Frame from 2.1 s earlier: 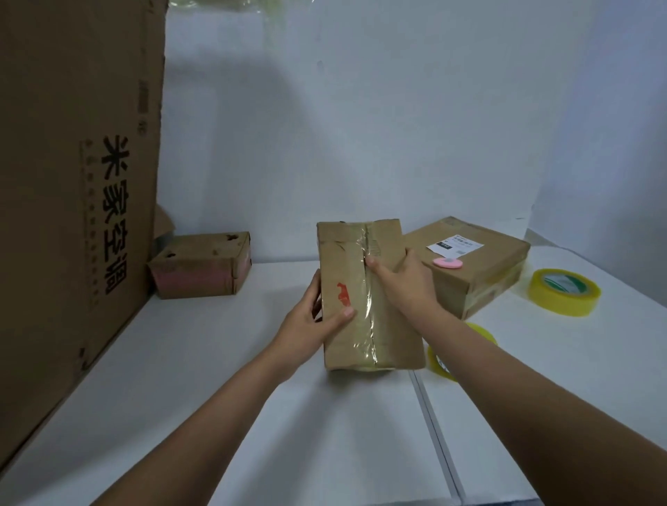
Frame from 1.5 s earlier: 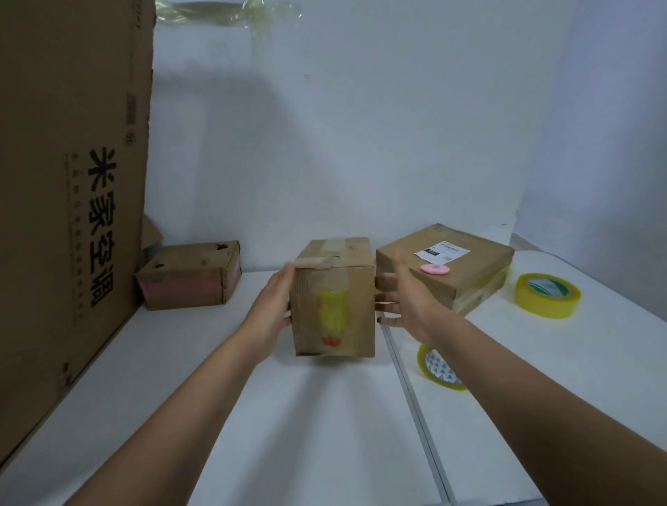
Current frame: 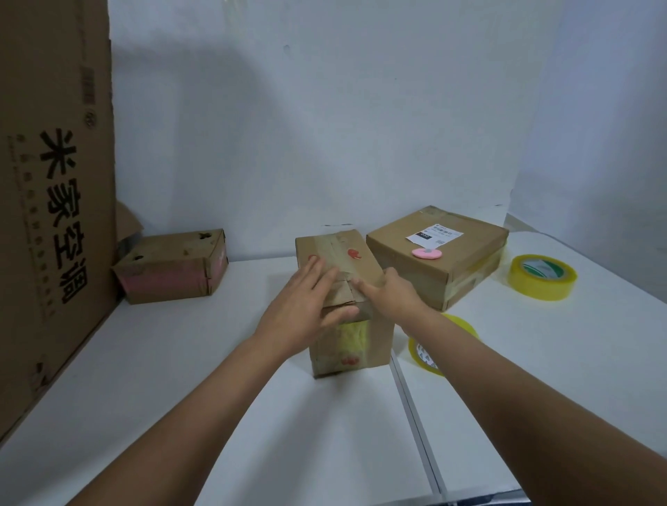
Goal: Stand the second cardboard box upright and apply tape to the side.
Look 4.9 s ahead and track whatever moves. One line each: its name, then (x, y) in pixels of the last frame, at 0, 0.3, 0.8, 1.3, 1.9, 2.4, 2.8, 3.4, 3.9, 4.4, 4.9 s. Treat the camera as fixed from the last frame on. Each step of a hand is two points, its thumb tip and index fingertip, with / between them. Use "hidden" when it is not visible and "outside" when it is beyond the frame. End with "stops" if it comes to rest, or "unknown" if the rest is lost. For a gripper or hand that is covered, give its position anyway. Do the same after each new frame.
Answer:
taped cardboard box with red marks: (346, 305) (346, 308) (346, 327) (346, 327) (346, 327) (346, 327) (346, 327) (344, 309) (353, 333) stops
yellow tape roll with white patterned core: (441, 345) (441, 345) (442, 362) (432, 382) (374, 461) (350, 442) (372, 319) (366, 261) (361, 269) stops
left hand: (355, 306)/(338, 265) (366, 306)/(356, 262) (389, 357)/(419, 402) (398, 363)/(409, 379) (351, 383)/(356, 378) (318, 341)/(331, 337) (314, 231)/(324, 224) (304, 254)/(302, 252) (319, 278)/(310, 269) (307, 222)/(325, 249) (326, 216)/(326, 230)
right hand: (353, 275)/(379, 280) (402, 297)/(426, 302) (406, 320)/(432, 333) (393, 343)/(412, 346) (356, 400)/(352, 410) (330, 368)/(326, 371) (349, 250)/(346, 253) (352, 212)/(346, 220) (351, 220)/(344, 227) (349, 225)/(348, 231) (348, 226)/(348, 234)

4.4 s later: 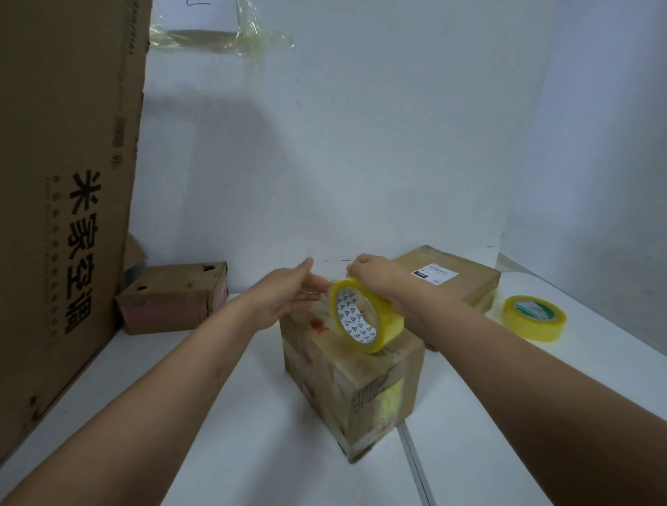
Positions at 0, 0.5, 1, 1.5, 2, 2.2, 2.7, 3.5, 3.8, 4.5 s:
taped cardboard box with red marks: (352, 370) (352, 370) (352, 370) (352, 370) (352, 370) (352, 370) (350, 368) (352, 368) (359, 372) (333, 355)
yellow tape roll with white patterned core: (366, 315) (366, 313) (363, 299) (381, 309) (370, 314) (368, 315) (368, 317) (366, 315) (367, 311) (329, 284)
left hand: (314, 260)/(329, 286) (332, 256)/(331, 269) (309, 248)/(306, 261) (294, 269)/(292, 276) (298, 276)/(293, 281) (301, 283)/(296, 290) (299, 324)/(304, 325) (307, 279)/(304, 299) (308, 294)/(305, 278) (328, 353)/(303, 298)
right hand: (354, 266)/(351, 270) (352, 266)/(352, 273) (365, 253)/(362, 263) (348, 258)/(353, 264) (337, 270)/(343, 276) (336, 271)/(344, 280) (335, 273)/(343, 284) (338, 275)/(349, 284) (333, 270)/(344, 284) (329, 274)/(325, 287)

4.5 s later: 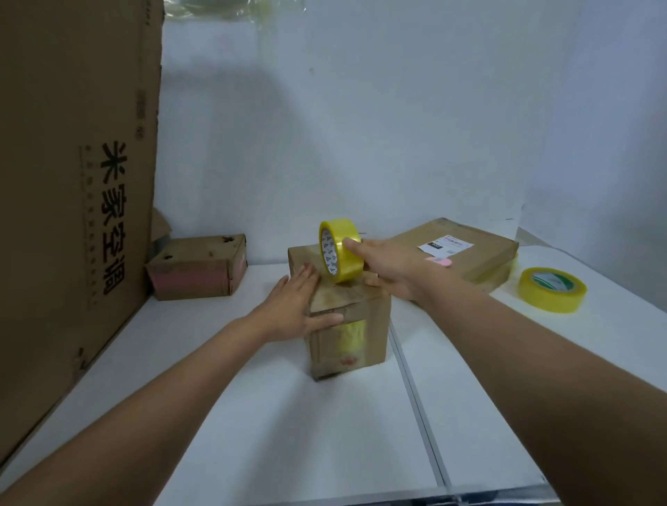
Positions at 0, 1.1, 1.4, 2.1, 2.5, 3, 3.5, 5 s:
taped cardboard box with red marks: (343, 313) (340, 304) (340, 302) (341, 300) (342, 300) (343, 296) (340, 294) (346, 297)
yellow tape roll with white patterned core: (341, 250) (376, 332) (372, 340) (365, 356) (366, 356) (369, 349) (367, 352) (338, 215)
left hand: (340, 315)/(317, 266) (341, 304)/(318, 261) (341, 303)/(317, 259) (339, 305)/(319, 260) (337, 311)/(320, 261) (331, 247)/(329, 239) (358, 289)/(351, 266) (309, 231)/(310, 230)
right hand: (341, 240)/(337, 253) (370, 284)/(368, 314) (370, 293)/(369, 323) (368, 319)/(363, 345) (361, 322)/(362, 339) (353, 298)/(352, 326) (353, 296)/(348, 333) (348, 189)/(339, 214)

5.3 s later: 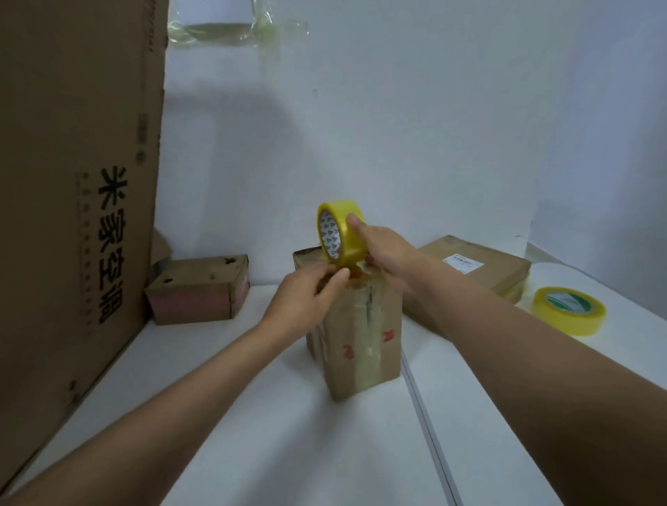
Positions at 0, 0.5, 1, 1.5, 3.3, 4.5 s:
taped cardboard box with red marks: (351, 321) (352, 320) (357, 312) (355, 310) (345, 302) (346, 326)
yellow tape roll with white patterned core: (341, 233) (343, 234) (371, 287) (381, 332) (385, 335) (354, 266)
left hand: (345, 270)/(344, 270) (353, 296)/(337, 269) (351, 287)/(340, 271) (355, 286)/(341, 264) (377, 262)/(365, 247) (311, 250)/(311, 248)
right hand: (346, 212)/(340, 242) (344, 218)/(338, 243) (366, 239)/(367, 275) (376, 286)/(367, 316) (372, 286)/(378, 305) (356, 242)/(345, 256)

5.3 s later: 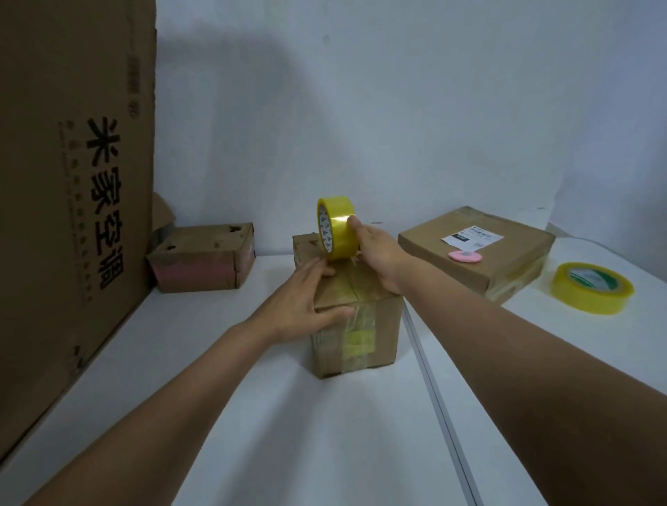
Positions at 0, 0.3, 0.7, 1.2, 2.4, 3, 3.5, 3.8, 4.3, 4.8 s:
taped cardboard box with red marks: (350, 306) (351, 303) (345, 297) (347, 296) (343, 288) (343, 285) (338, 285) (345, 276) (359, 313) (361, 303)
yellow tape roll with white patterned core: (338, 227) (349, 246) (378, 308) (376, 343) (387, 341) (383, 341) (382, 335) (378, 236) (343, 207) (352, 206)
left hand: (355, 307)/(335, 261) (355, 304)/(339, 266) (350, 297)/(333, 264) (355, 298)/(332, 262) (328, 231)/(323, 227) (368, 277)/(360, 254) (341, 292)/(338, 260) (332, 219)/(333, 221) (317, 214)/(316, 214) (366, 280)/(343, 237)
right hand: (349, 213)/(340, 234) (357, 213)/(355, 250) (373, 255)/(369, 287) (380, 294)/(371, 324) (363, 294)/(372, 311) (363, 293)/(366, 312) (366, 295)/(364, 316) (374, 194)/(365, 221) (338, 179)/(333, 198) (347, 175)/(341, 205)

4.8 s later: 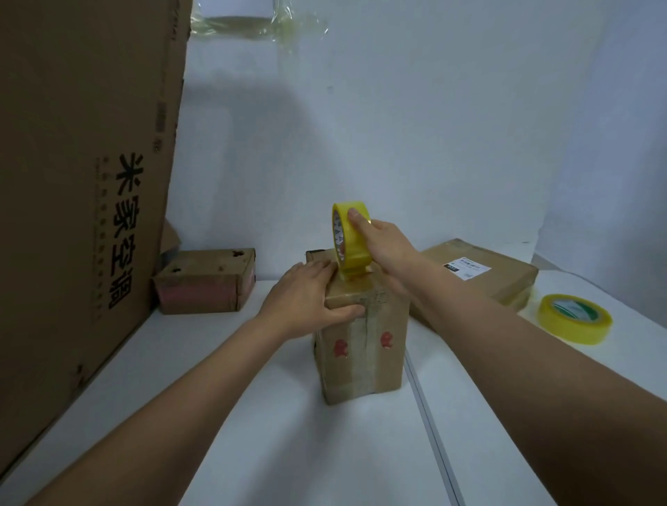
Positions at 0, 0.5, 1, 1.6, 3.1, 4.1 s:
taped cardboard box with red marks: (359, 328) (363, 319) (362, 309) (361, 306) (371, 291) (366, 282)
yellow tape roll with white patterned core: (352, 238) (379, 271) (381, 331) (384, 340) (382, 324) (373, 315)
small pink cutter: (456, 287) (456, 287) (456, 287) (456, 287) (416, 251) (387, 222)
left hand: (364, 305)/(343, 265) (361, 295)/(349, 270) (364, 289)/(342, 250) (367, 267)/(365, 235) (365, 233)/(373, 228) (373, 281)/(357, 279)
right hand: (348, 211)/(342, 237) (371, 224)/(365, 250) (372, 284)/(359, 317) (378, 294)/(367, 321) (418, 248)/(404, 245) (378, 224)/(377, 216)

